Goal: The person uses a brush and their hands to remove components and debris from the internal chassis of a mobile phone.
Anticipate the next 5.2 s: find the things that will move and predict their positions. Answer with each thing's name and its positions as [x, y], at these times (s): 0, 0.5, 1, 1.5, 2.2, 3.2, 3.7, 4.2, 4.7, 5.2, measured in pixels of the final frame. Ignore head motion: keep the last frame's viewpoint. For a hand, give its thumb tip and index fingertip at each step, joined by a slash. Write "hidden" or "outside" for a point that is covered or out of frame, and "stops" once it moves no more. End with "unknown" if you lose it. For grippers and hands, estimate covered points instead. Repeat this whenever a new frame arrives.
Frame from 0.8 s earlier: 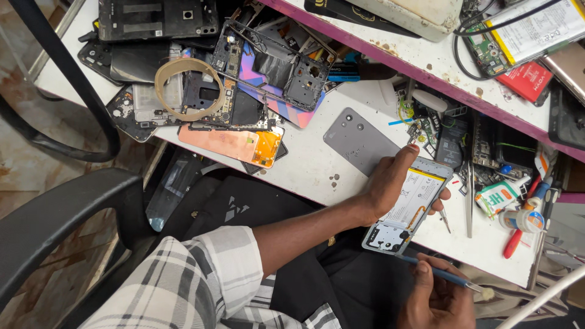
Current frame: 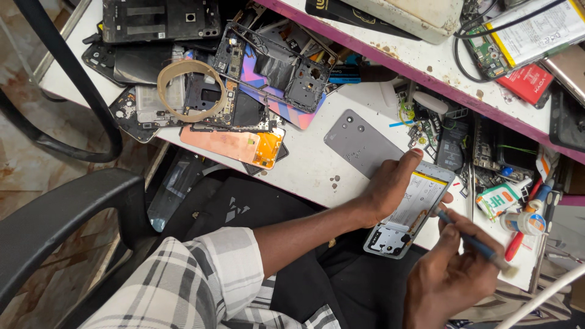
blue-handled brush: [473, 242] [499, 205] [452, 192] [462, 199] [489, 198] [445, 215] [461, 212] [452, 208] [437, 208] [429, 222]
left hand: [418, 150]/[432, 187] [414, 148]/[436, 183] [419, 171]/[418, 150] [413, 156]/[412, 156] [418, 164]/[419, 151] [417, 169]/[417, 151] [407, 149]/[410, 163] [406, 151]/[409, 162] [404, 149]/[416, 168] [402, 150]/[435, 169]
right hand: [452, 230]/[463, 226] [474, 186]/[487, 183] [432, 177]/[441, 175] [443, 184]/[450, 184] [455, 191]/[490, 181] [450, 193]/[443, 189] [463, 186]/[448, 188] [460, 179]/[437, 184] [445, 182]/[425, 191] [431, 193]/[411, 200]

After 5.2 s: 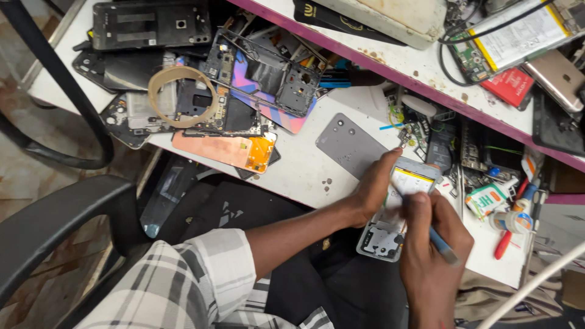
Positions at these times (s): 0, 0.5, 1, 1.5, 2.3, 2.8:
blue-handled brush: [425, 224] [412, 250] [404, 284] [395, 290] [427, 295] [451, 268]
right hand: [426, 195]/[407, 203] [416, 225]/[399, 220] [410, 256]/[388, 252] [406, 266]/[383, 264] [437, 267]/[417, 263] [450, 232]/[432, 234]

